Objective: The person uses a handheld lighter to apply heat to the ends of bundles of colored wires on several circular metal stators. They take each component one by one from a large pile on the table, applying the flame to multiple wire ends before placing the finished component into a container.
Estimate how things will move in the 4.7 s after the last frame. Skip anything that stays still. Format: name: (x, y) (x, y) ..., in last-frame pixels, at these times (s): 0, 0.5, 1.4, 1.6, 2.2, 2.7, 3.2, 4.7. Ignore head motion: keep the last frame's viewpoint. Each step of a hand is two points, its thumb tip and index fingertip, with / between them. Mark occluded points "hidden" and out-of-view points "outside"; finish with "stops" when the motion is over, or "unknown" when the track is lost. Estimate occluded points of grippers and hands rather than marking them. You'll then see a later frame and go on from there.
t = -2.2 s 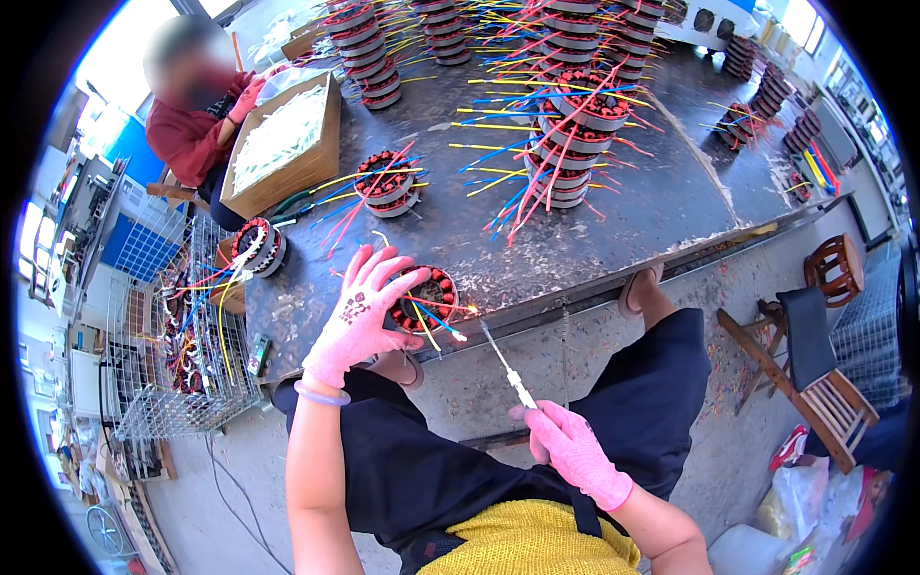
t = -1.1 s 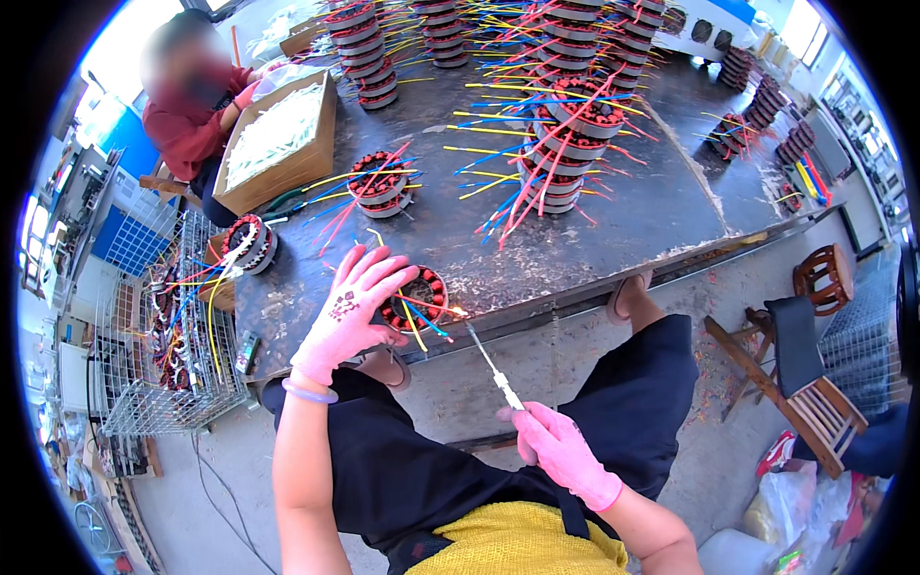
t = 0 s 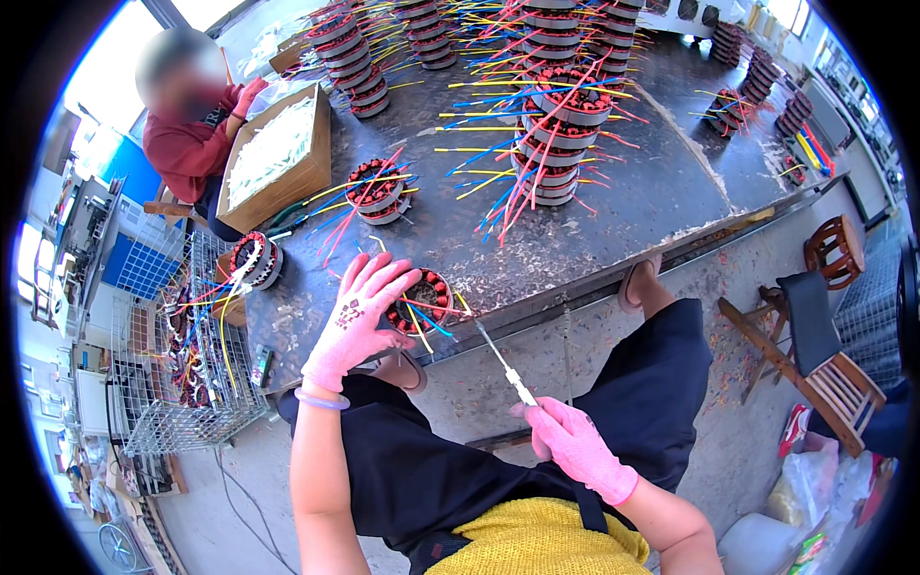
gas torch with thin metal nozzle: (519, 385) (519, 385) (516, 385) (520, 384) (585, 367) (611, 350) (616, 350) hidden
round stator with colored wires: (417, 302) (417, 302) (416, 301) (417, 303) (360, 264) (336, 168) (366, 174) (366, 170)
round stator with colored wires: (572, 95) (572, 95) (572, 95) (572, 95) (572, 95) (572, 95) (572, 95) (438, 209)
right hand: (532, 417)/(514, 417) (532, 415)/(514, 419) (529, 414)/(513, 417) (533, 414)/(514, 417) (598, 394)/(574, 401) (624, 380)/(597, 385) (625, 380)/(601, 384) (619, 404)/(591, 400)

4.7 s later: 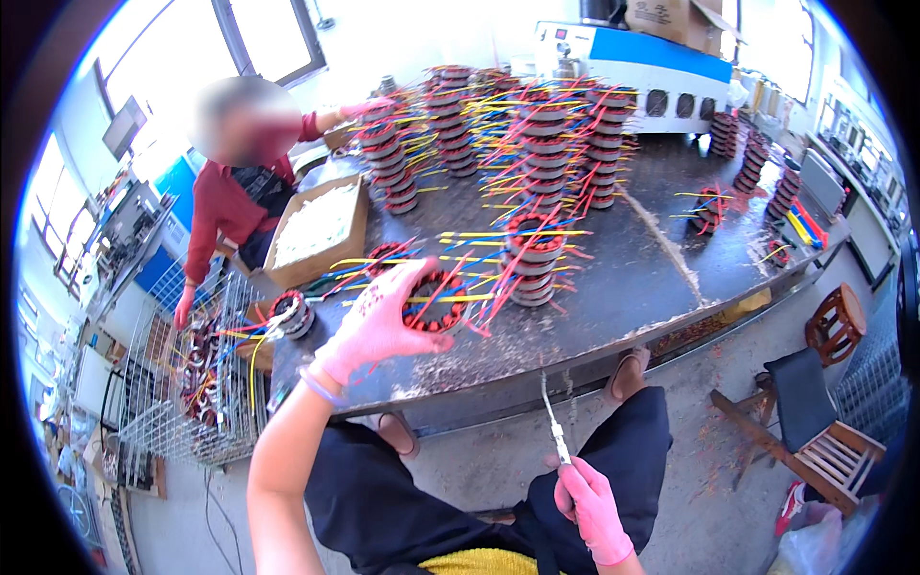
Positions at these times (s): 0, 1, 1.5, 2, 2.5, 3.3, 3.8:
round stator with colored wires: (434, 302) (403, 364) stops
left hand: (448, 345)/(434, 261) (430, 393)/(402, 328) (417, 399)/(409, 335) stops
right hand: (566, 467)/(546, 465) (501, 473)/(492, 475) (492, 478)/(484, 483) stops

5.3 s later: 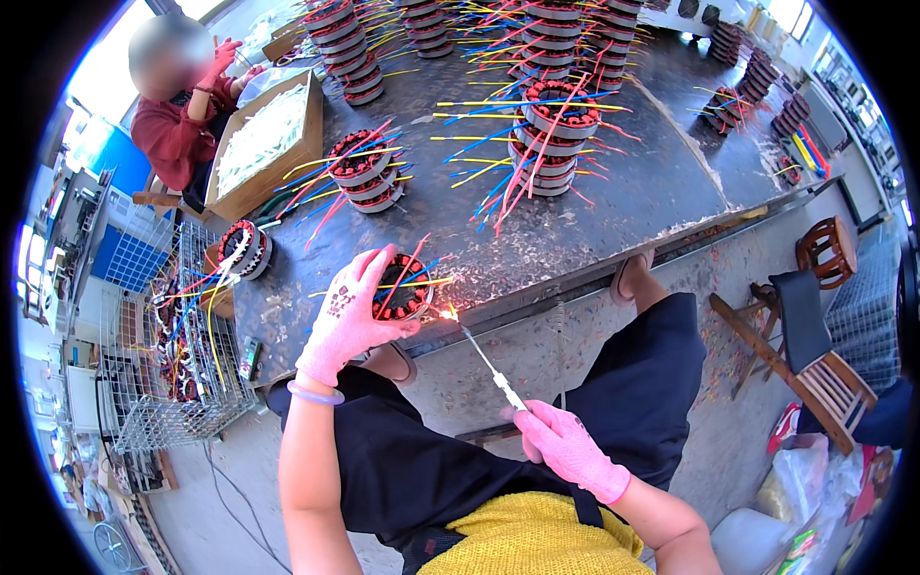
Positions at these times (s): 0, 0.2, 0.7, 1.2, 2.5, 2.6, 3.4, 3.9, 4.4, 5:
round stator with colored wires: (398, 289) (396, 288) (398, 288) (398, 288) (398, 288) (397, 288) (397, 288) (395, 287) (394, 286) (370, 274)

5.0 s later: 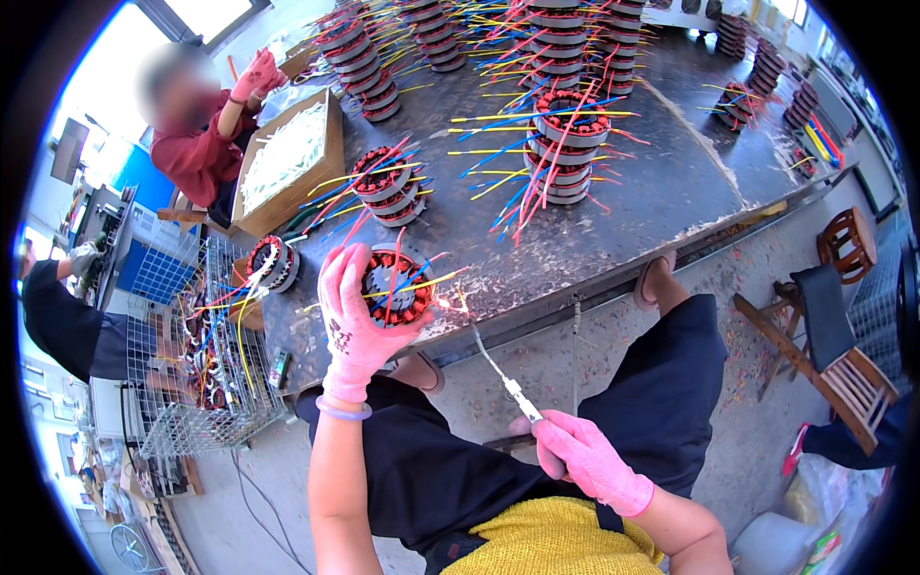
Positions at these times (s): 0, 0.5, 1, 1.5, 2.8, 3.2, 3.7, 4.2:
gas torch with thin metal nozzle: (519, 395) (518, 393) (519, 393) (520, 392) hidden hidden (510, 380) (559, 389)
round stator with colored wires: (394, 286) (392, 287) (395, 288) (396, 289) hidden hidden (427, 267) (432, 292)
left hand: (424, 312)/(364, 247) (420, 311)/(363, 245) (419, 312)/(365, 244) (420, 314)/(368, 246) (406, 241)/(406, 242) (423, 295)/(415, 245) (423, 308)/(415, 238) (449, 333)/(437, 255)
right hand: (538, 427)/(514, 434) (537, 422)/(512, 432) (537, 422)/(513, 430) (539, 422)/(515, 428) (524, 422)/(508, 427) (512, 407)/(496, 415) (515, 403)/(500, 410) (563, 419)/(548, 425)

